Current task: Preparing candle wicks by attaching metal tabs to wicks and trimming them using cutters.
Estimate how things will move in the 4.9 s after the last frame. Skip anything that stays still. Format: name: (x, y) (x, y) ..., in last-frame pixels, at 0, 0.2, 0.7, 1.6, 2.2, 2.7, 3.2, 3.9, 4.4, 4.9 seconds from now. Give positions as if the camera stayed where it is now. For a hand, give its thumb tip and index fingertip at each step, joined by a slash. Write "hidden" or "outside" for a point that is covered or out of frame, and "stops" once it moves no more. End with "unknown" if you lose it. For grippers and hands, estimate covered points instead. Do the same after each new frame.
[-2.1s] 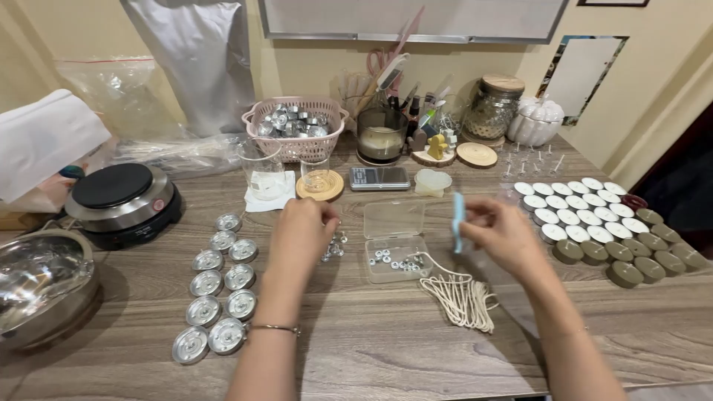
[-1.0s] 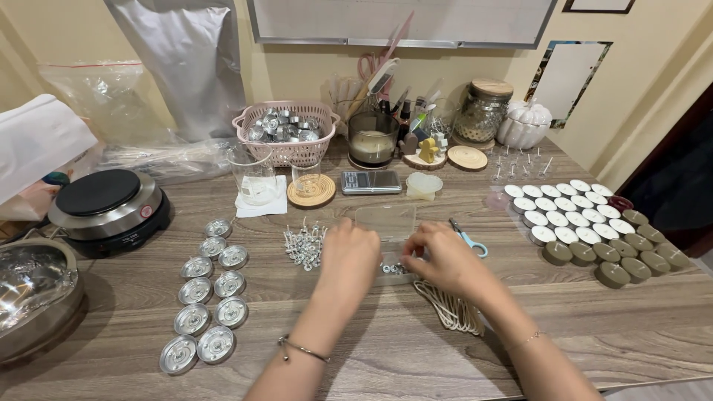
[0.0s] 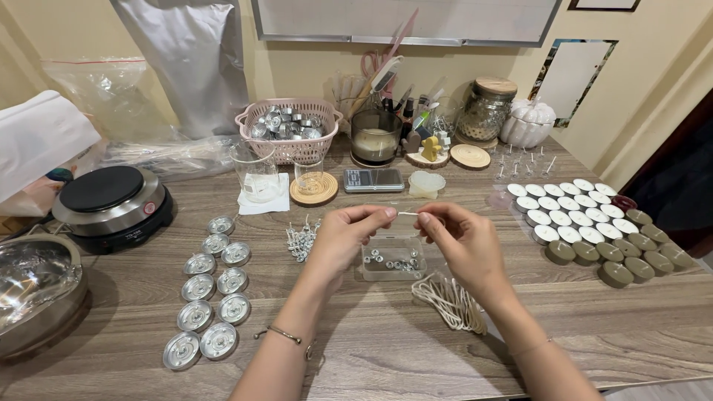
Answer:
light blue cutters: hidden hidden hidden hidden (463, 245) (454, 219) (402, 239) (415, 237) (463, 242) (452, 247)
small metal wick tab: (396, 213) (397, 214) (406, 220) (410, 221) (400, 215) (386, 204) (385, 201) (370, 194) hidden hidden
left hand: (392, 214)/(394, 219) (394, 215)/(396, 218) (400, 222)/(403, 221) (406, 227)/(409, 218) (396, 221)/(397, 215) (383, 210)/(386, 205) (379, 207)/(381, 201) (368, 200)/(370, 197) (330, 239)/(325, 230) (363, 250)/(360, 253)
right hand: (424, 220)/(418, 215) (421, 222)/(417, 214) (415, 223)/(411, 218) (420, 222)/(420, 207) (468, 253)/(475, 250) (457, 232)/(456, 218) (401, 247)/(383, 243) (409, 248)/(387, 236) (464, 254)/(472, 239) (452, 248)/(461, 257)

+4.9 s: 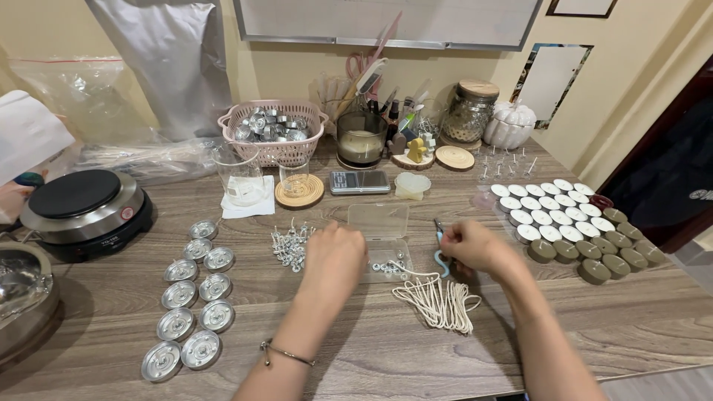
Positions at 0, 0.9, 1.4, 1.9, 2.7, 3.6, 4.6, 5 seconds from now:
light blue cutters: (441, 247) hidden hidden hidden hidden (443, 239) (395, 239) (394, 247)
left hand: (354, 252)/(351, 255) (383, 217)/(389, 218) (389, 220)/(392, 215) (390, 222)/(393, 211) (393, 226)/(394, 216) (377, 218)/(377, 217) (371, 214)/(371, 209) (370, 215)/(371, 210)
right hand: (440, 249)/(450, 257) (404, 218)/(402, 216) (406, 217)/(401, 216) (402, 221)/(393, 215) (406, 222)/(402, 220) (446, 259)/(460, 249) (401, 249)/(377, 248) (396, 260)/(379, 254)

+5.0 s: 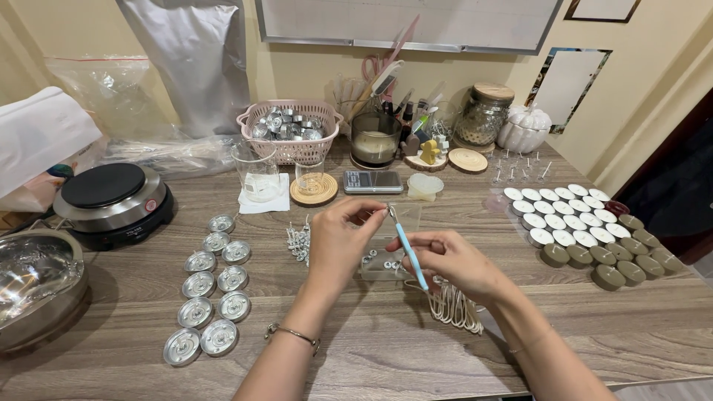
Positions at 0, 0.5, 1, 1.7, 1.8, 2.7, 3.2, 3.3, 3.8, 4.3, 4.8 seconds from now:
light blue cutters: (405, 245) (462, 237) (455, 252) (454, 256) (454, 256) hidden hidden hidden hidden hidden hidden
left hand: (382, 212)/(383, 208) (322, 228)/(324, 226) (319, 222)/(327, 210) (353, 249)/(358, 244) (383, 242)/(377, 238) (401, 225)/(406, 225) (400, 223)/(406, 216) (400, 225)/(406, 215) (408, 226)/(413, 217) (408, 227)/(412, 217) (402, 222)/(406, 216)
right hand: (407, 258)/(389, 252) (462, 252)/(466, 242) (450, 244)/(453, 244) (428, 236)/(426, 236) (424, 234)/(419, 229) (420, 232)/(416, 229) (421, 227)/(417, 226) (419, 228)/(416, 227) (414, 226)/(408, 224) (415, 228)/(406, 223) (407, 229)/(405, 212)

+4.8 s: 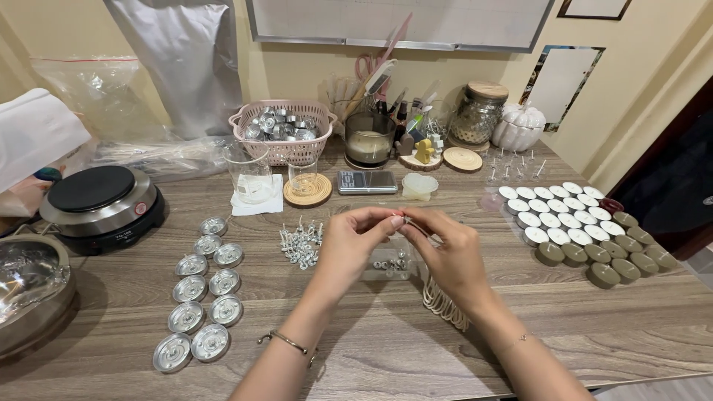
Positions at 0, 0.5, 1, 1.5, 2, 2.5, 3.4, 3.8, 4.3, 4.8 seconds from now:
light blue cutters: hidden hidden hidden (451, 249) (455, 239) (453, 242) (399, 245) (457, 225) (453, 250) hidden
small metal wick tab: (405, 221) (398, 215) (404, 216) (392, 205) (385, 203) (382, 204) (384, 204) hidden hidden hidden
left hand: (397, 221)/(401, 215) (390, 216)/(396, 214) (397, 221)/(399, 215) (387, 212)/(390, 204) (380, 209)/(381, 202) (377, 208)/(379, 203) (378, 208)/(379, 204) (327, 226)/(326, 224) (332, 220)/(329, 216) (350, 250)/(350, 251)
right hand: (402, 228)/(400, 211) (407, 223)/(405, 208) (409, 224)/(406, 209) (449, 248)/(464, 240) (447, 261)/(466, 249) (470, 257)/(417, 255) (398, 251)/(382, 247) (456, 239)/(463, 226) (454, 254)/(450, 255) (404, 237)/(409, 230)

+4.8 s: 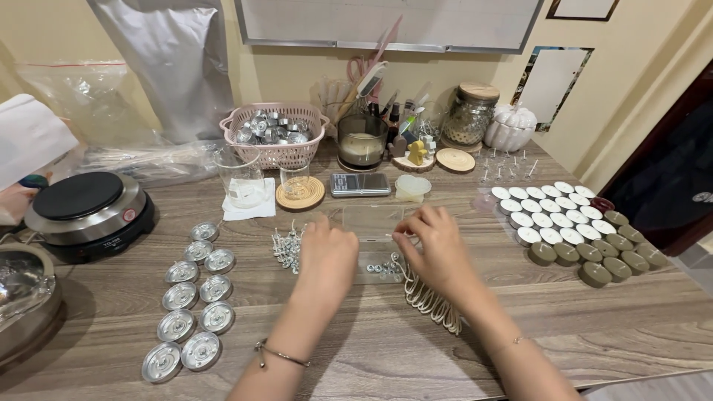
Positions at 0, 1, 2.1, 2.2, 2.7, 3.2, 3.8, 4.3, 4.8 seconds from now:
left hand: (341, 253)/(341, 254) (389, 234)/(388, 220) (389, 237)/(390, 207) (393, 236)/(388, 216) (402, 228)/(402, 214) (403, 233)/(403, 217) (391, 223)/(395, 216) (395, 227)/(397, 215) (385, 227)/(385, 223)
right hand: (394, 239)/(399, 232) (401, 237)/(403, 224) (398, 240)/(399, 228) (401, 234)/(400, 227) (409, 226)/(397, 223) (407, 230)/(396, 227) (400, 230)/(391, 221) (402, 228)/(395, 222) (424, 222)/(420, 218)

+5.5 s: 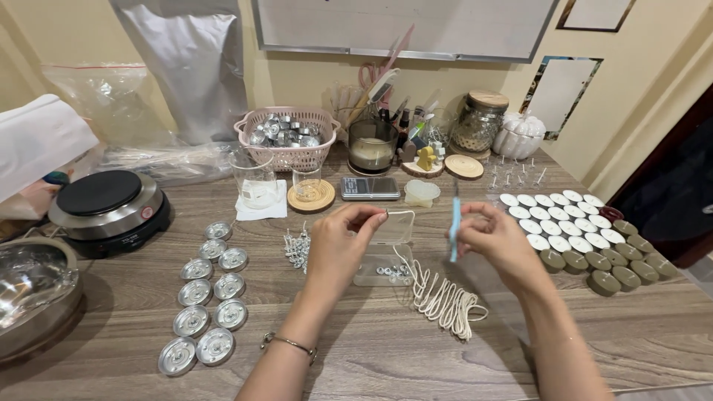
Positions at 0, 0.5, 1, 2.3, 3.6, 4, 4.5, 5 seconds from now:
light blue cutters: (456, 221) (406, 248) (409, 250) (454, 253) hidden hidden hidden hidden
bundle of white wick string: (446, 303) (443, 312) (445, 311) (444, 300) (437, 297) (435, 299) stops
small metal wick tab: hidden hidden hidden hidden (380, 215) (391, 224) (401, 225) (404, 225)
left hand: (383, 218)/(381, 216) (384, 215)/(383, 212) (388, 220)/(389, 215) (324, 222)/(317, 214) (377, 215)/(381, 215) (387, 223)/(392, 224) (391, 227)/(397, 222) (395, 229)/(401, 222)
right hand: (456, 234)/(454, 213) (406, 257)/(390, 249) (409, 260)/(388, 253) (452, 264)/(461, 248) (417, 230)/(413, 228) stops

